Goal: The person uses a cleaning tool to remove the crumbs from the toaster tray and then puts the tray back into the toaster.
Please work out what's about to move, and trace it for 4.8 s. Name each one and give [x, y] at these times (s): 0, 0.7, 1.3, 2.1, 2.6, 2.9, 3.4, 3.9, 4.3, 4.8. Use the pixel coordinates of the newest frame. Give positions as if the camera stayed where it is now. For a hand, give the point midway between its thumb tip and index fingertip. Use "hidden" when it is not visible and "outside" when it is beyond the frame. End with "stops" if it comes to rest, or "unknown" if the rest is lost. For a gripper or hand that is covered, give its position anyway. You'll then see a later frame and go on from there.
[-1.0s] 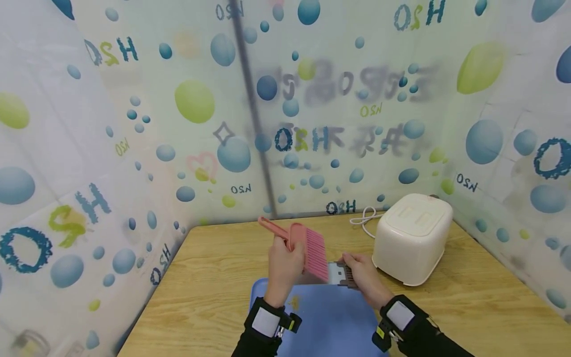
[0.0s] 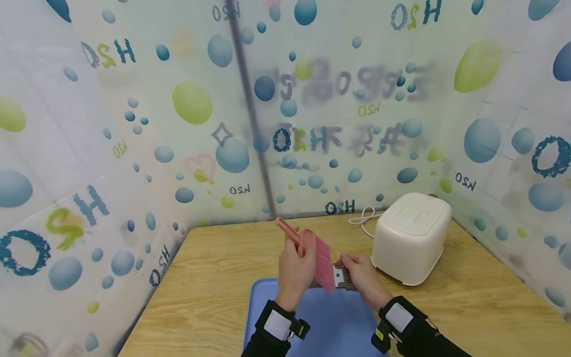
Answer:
pink hand brush: [313, 254] [312, 255] [306, 259] [288, 259] [283, 260] [278, 260] [273, 262] stops
metal toaster crumb tray: [336, 277] [334, 278] [333, 277] [323, 276] stops
left hand: [313, 234] [317, 235] [305, 241] [287, 244] [281, 243] [276, 243] [271, 245] stops

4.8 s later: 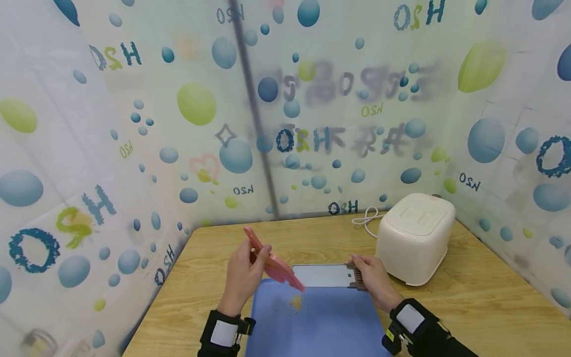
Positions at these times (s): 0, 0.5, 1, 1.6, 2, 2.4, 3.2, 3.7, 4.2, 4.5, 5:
pink hand brush: [275, 264] [272, 259] [286, 249] [315, 257] [318, 259] [318, 261] [294, 264] [285, 264] [280, 263] stops
metal toaster crumb tray: [327, 276] [329, 277] [326, 277] [314, 281] [312, 281] [309, 282] [328, 279] stops
left hand: [274, 249] [271, 244] [282, 233] [312, 242] [315, 243] [316, 247] [294, 248] [284, 249] [277, 248] stops

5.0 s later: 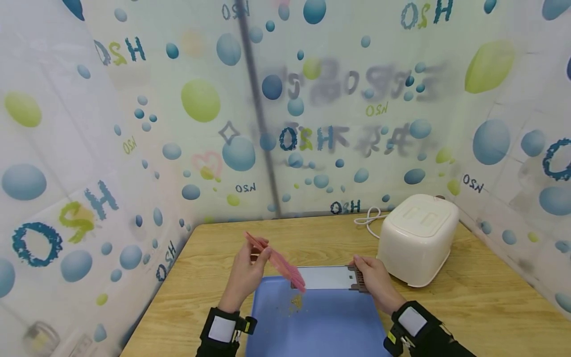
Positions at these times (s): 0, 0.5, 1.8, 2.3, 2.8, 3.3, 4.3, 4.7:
pink hand brush: [279, 262] [277, 261] [276, 267] [276, 259] [298, 252] [316, 259] [316, 264] [308, 264]
metal toaster crumb tray: [328, 278] [329, 277] [330, 277] [332, 277] [332, 277] [313, 282] [310, 282] [338, 278]
left hand: [278, 245] [276, 247] [272, 252] [271, 241] [296, 238] [314, 243] [313, 247] [305, 248]

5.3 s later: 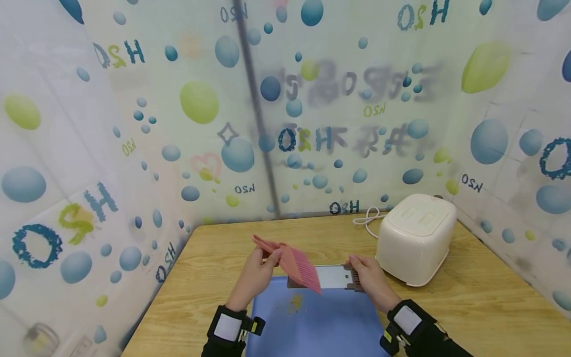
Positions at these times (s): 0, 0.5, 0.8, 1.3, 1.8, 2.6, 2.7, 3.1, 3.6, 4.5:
pink hand brush: [291, 262] [285, 262] [281, 265] [279, 266] [275, 266] [273, 267] [272, 267] [272, 259] [277, 247] [320, 259]
metal toaster crumb tray: [327, 278] [325, 278] [325, 279] [326, 278] [327, 277] [328, 276] [328, 276] [328, 276] [327, 277] [312, 282]
left hand: [288, 248] [281, 247] [277, 248] [275, 252] [272, 253] [269, 254] [268, 253] [267, 246] [273, 231] [318, 239]

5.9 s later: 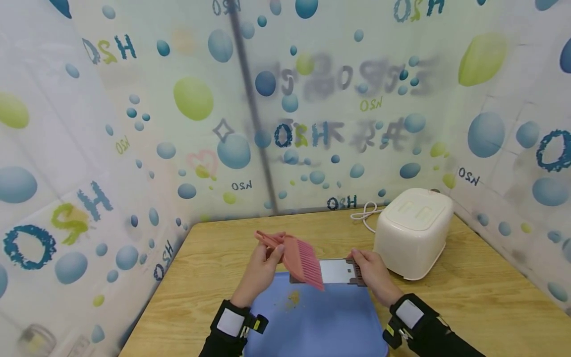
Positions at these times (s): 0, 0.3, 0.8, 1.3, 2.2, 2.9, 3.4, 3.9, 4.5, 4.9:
pink hand brush: [294, 258] [286, 257] [277, 258] [272, 260] [268, 266] [266, 265] [258, 246] [243, 243] [239, 257] [239, 260]
left hand: [291, 240] [284, 241] [274, 242] [266, 245] [263, 253] [260, 252] [250, 247] [243, 246] [241, 258] [246, 263]

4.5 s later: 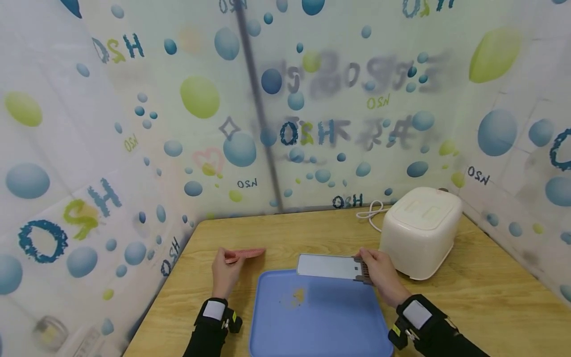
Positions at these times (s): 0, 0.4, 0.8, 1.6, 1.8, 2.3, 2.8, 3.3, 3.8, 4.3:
pink hand brush: [244, 255] [244, 257] [242, 262] [244, 267] stops
metal toaster crumb tray: [334, 267] [335, 265] [335, 267] [337, 267] [336, 267] [331, 251] [328, 237] [332, 236] [340, 241] [351, 259]
left hand: [246, 256] [251, 260] [245, 273] [250, 282] [250, 282] [306, 267] [341, 262] [338, 259] [332, 259] [336, 270]
right hand: [365, 253] [367, 252] [367, 254] [368, 254] [367, 254] [365, 244] [358, 242] [357, 247] [353, 260] [354, 281]

